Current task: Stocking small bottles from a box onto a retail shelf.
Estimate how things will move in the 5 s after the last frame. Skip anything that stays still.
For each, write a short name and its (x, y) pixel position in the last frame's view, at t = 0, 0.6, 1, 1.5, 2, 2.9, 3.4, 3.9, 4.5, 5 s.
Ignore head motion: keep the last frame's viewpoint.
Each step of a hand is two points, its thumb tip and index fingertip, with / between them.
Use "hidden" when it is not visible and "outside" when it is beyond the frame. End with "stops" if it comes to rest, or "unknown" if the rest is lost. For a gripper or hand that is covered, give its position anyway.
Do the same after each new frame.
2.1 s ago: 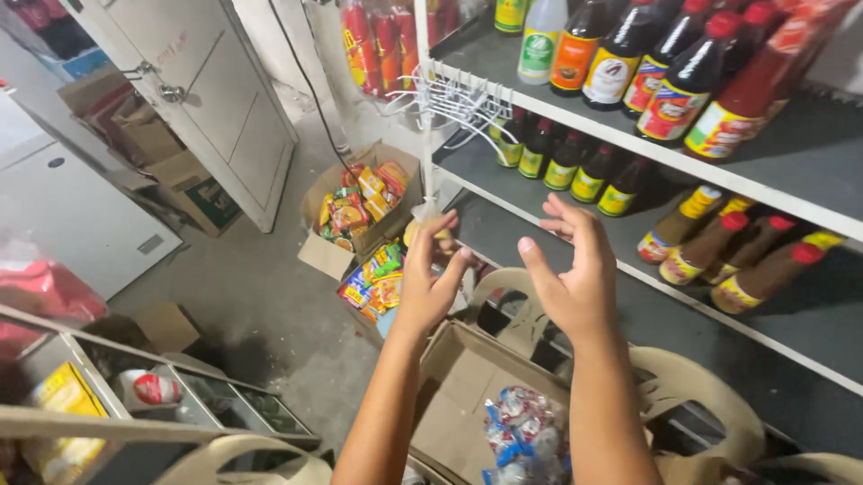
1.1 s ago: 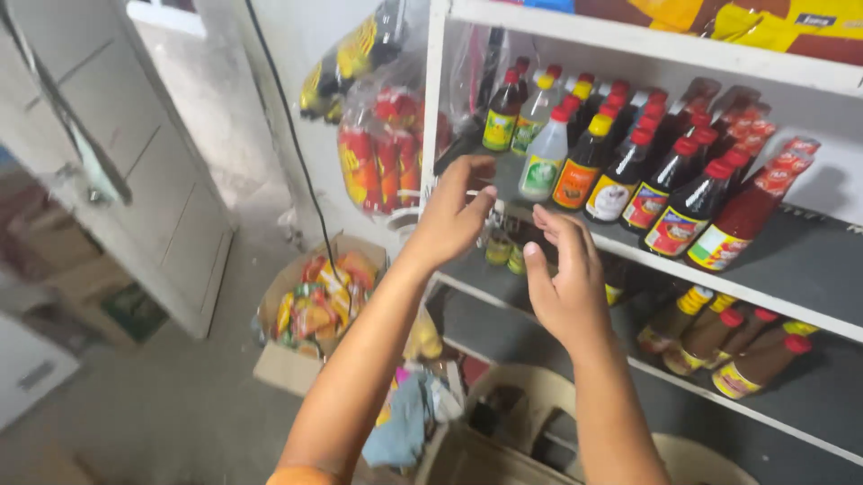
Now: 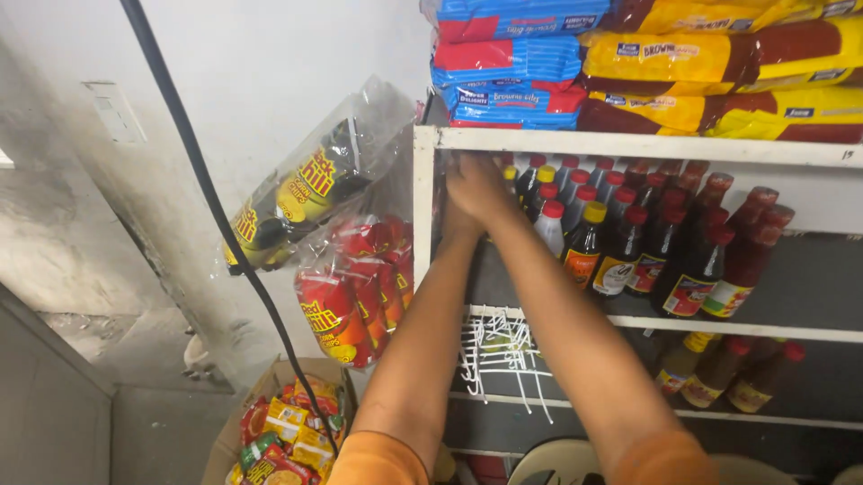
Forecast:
dark vinegar bottle with yellow label and red cap: hidden hidden hidden hidden (478, 274) (795, 427) outside outside outside outside
dark vinegar bottle with yellow label and red cap: hidden hidden hidden (448, 192) (502, 224) outside outside outside outside outside
left hand: (490, 188)/(475, 168) (491, 180)/(474, 173) (505, 200)/(479, 171) (488, 215)/(471, 198) (492, 246)/(462, 220) (845, 355)/(786, 329) outside outside outside outside
right hand: (448, 162)/(455, 157) (428, 137)/(427, 126) (460, 151)/(462, 145) (450, 163)/(453, 162) (495, 192)/(499, 173) outside outside outside outside outside

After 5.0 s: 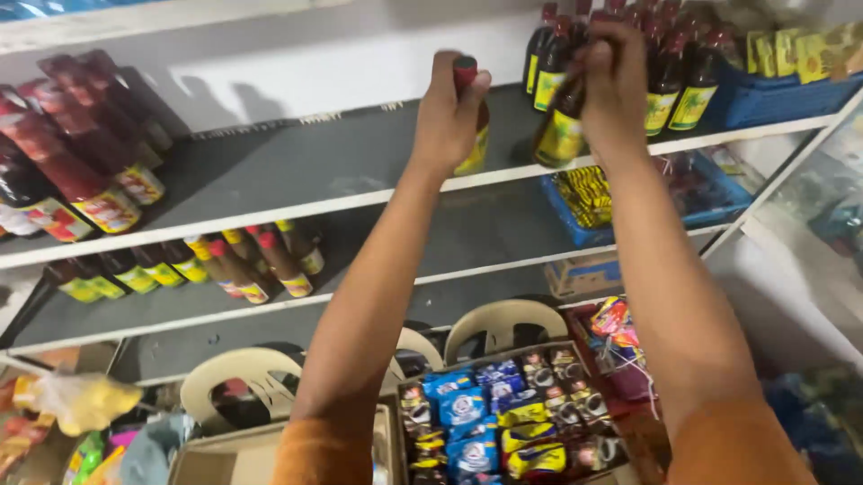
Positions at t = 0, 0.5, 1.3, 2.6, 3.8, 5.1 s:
dark vinegar bottle with yellow label and red cap: (471, 124) (507, 119) (517, 103) (548, 85) (550, 87) (558, 85)
dark vinegar bottle with yellow label and red cap: (564, 121) (564, 96) (589, 86) (597, 73) (599, 71) (614, 70)
left hand: (486, 74)/(463, 58) (516, 76)/(500, 68) (534, 128)/(506, 94) (564, 119)/(530, 86) (558, 120)/(530, 87) (563, 107)/(524, 74)
right hand: (600, 43)/(593, 31) (560, 55)/(556, 45) (559, 120)/(595, 92) (571, 112)/(598, 107) (573, 107)/(597, 106) (568, 100)/(586, 105)

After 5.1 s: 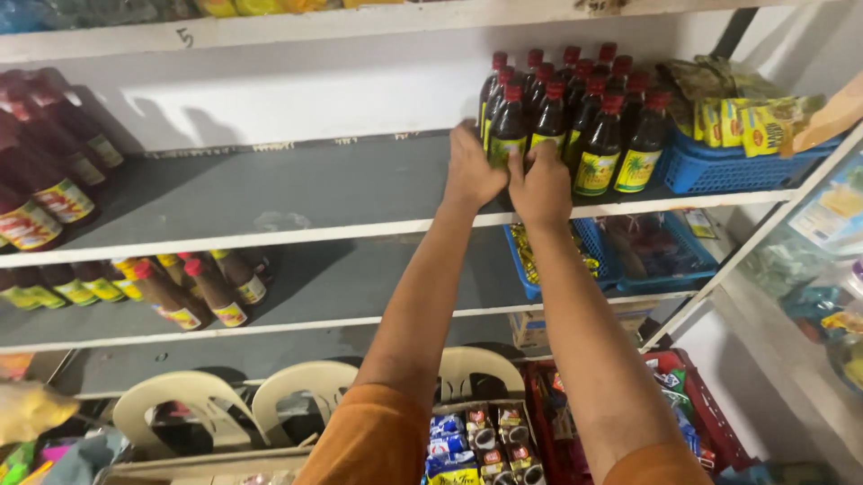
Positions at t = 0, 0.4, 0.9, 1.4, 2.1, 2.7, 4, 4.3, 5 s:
dark vinegar bottle with yellow label and red cap: (100, 282) (100, 282) (100, 282) (100, 282) (100, 282) (100, 282) hidden (39, 318) (140, 280)
dark vinegar bottle with yellow label and red cap: hidden hidden (121, 286) (121, 286) (121, 286) (121, 286) hidden (46, 306) (218, 295)
left hand: (512, 155)/(473, 119) (422, 217)/(401, 191) (304, 238)/(267, 209) (174, 275)/(129, 250) (139, 394)/(113, 375) (127, 446)/(102, 431) (70, 284)/(54, 272) (16, 310)/outside (88, 245)/(85, 226)
right hand: (514, 149)/(533, 156) (503, 167)/(522, 158) (359, 176)/(372, 167) (193, 236)/(206, 216) (137, 376)/(141, 358) (131, 424)/(135, 390) (94, 284)/(103, 275) (34, 303)/(43, 280) (193, 266)/(233, 244)

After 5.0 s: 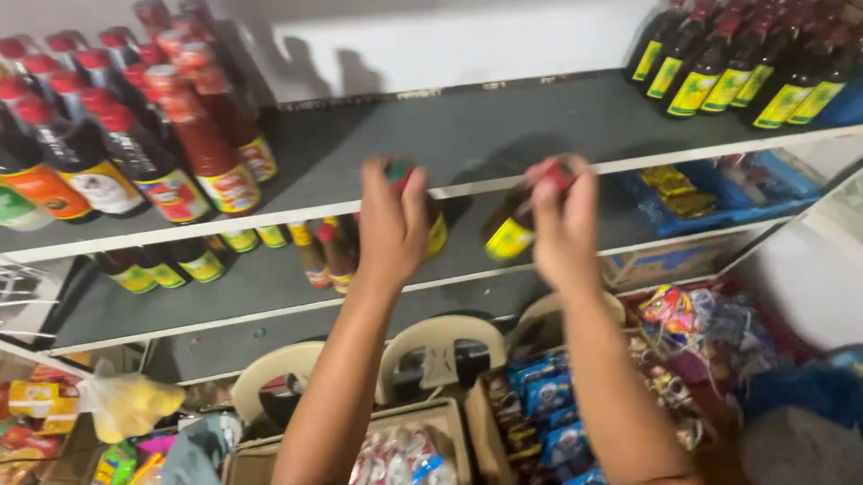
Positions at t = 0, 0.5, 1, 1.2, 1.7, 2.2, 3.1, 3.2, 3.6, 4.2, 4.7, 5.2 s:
dark vinegar bottle with yellow label and red cap: (423, 216) (567, 99) (574, 104) (569, 102) (570, 98) (657, 98) (712, 85) (713, 87) (718, 90) (719, 91) (717, 89) (711, 92)
dark vinegar bottle with yellow label and red cap: (519, 222) (622, 102) (609, 107) (613, 102) (614, 100) (729, 91) (751, 83) (745, 86) (747, 88) (752, 88) (748, 85) (742, 87)
left hand: (416, 175)/(398, 157) (593, 40)/(565, 41) (600, 97)/(572, 82) (592, 126)/(551, 91) (590, 130)/(554, 91) (683, 120)/(651, 95) (731, 115)/(688, 90) (735, 119)/(689, 94) (727, 127)/(699, 91) (726, 132)/(694, 89) (722, 129)/(694, 90) (718, 130)/(671, 93)
right hand: (543, 187)/(548, 168) (652, 51)/(645, 48) (618, 83)/(617, 73) (602, 108)/(625, 74) (606, 124)/(646, 80) (709, 117)/(756, 87) (736, 118)/(786, 98) (737, 122)/(785, 96) (739, 123)/(791, 93) (740, 125)/(796, 93) (734, 126)/(788, 93) (729, 132)/(786, 102)

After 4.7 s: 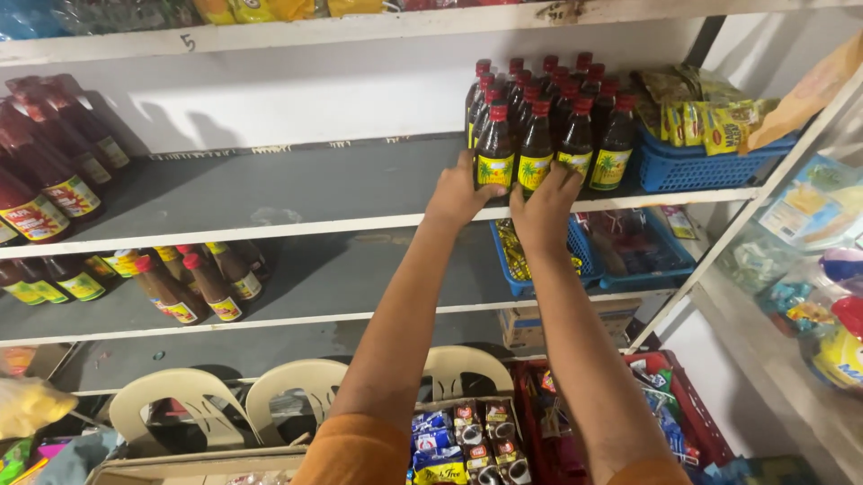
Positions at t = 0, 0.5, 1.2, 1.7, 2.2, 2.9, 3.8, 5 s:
dark vinegar bottle with yellow label and red cap: (495, 152) (497, 154) (478, 162) stops
dark vinegar bottle with yellow label and red cap: (535, 150) (536, 151) hidden hidden hidden hidden hidden (489, 153)
brown vinegar bottle with yellow label and red cap: (46, 284) (46, 284) (46, 284) (46, 284) (46, 284) (46, 284) (43, 281) (160, 229)
dark vinegar bottle with yellow label and red cap: (77, 280) (77, 280) (77, 280) (77, 280) (77, 280) (77, 280) (93, 278) (204, 238)
left hand: (503, 190)/(476, 152) (507, 191)/(465, 154) (348, 381)/(327, 362) (131, 432)/(121, 427) (42, 469)/(34, 465) (34, 328)/(16, 320) (55, 286)/(20, 281) (175, 250)/(135, 216)
right hand: (517, 188)/(554, 158) (521, 194)/(561, 167) (334, 352)/(350, 320) (202, 407)/(223, 373) (124, 426)/(147, 391) (72, 343)/(88, 317) (94, 290)/(119, 268) (211, 266)/(227, 229)

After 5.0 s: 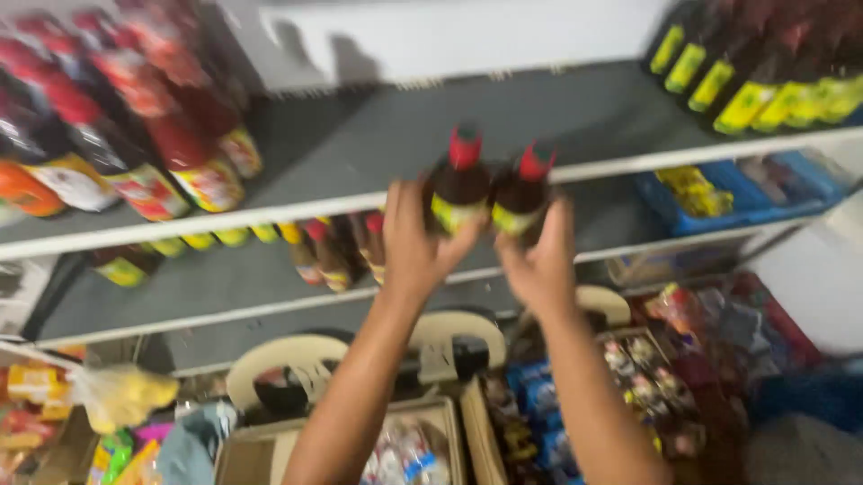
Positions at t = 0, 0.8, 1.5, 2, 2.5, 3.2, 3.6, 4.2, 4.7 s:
brown vinegar bottle with yellow label and red cap: (458, 189) (594, 67) (585, 40) (581, 44) (584, 45) (585, 42) (577, 44) stops
dark vinegar bottle with yellow label and red cap: (522, 197) (631, 59) (618, 37) (623, 38) (619, 40) stops
left hand: (480, 213)/(435, 174) (616, 95)/(575, 76) (602, 63)/(568, 46) (603, 72)/(558, 57) (588, 84)/(564, 60) (585, 84)/(568, 64) (572, 88)/(560, 65) (580, 85)/(564, 65) (574, 89)/(561, 66)
right hand: (500, 231)/(536, 184) (613, 94)/(633, 70) (609, 65)/(633, 42) (602, 69)/(636, 57) (597, 70)/(620, 70) stops

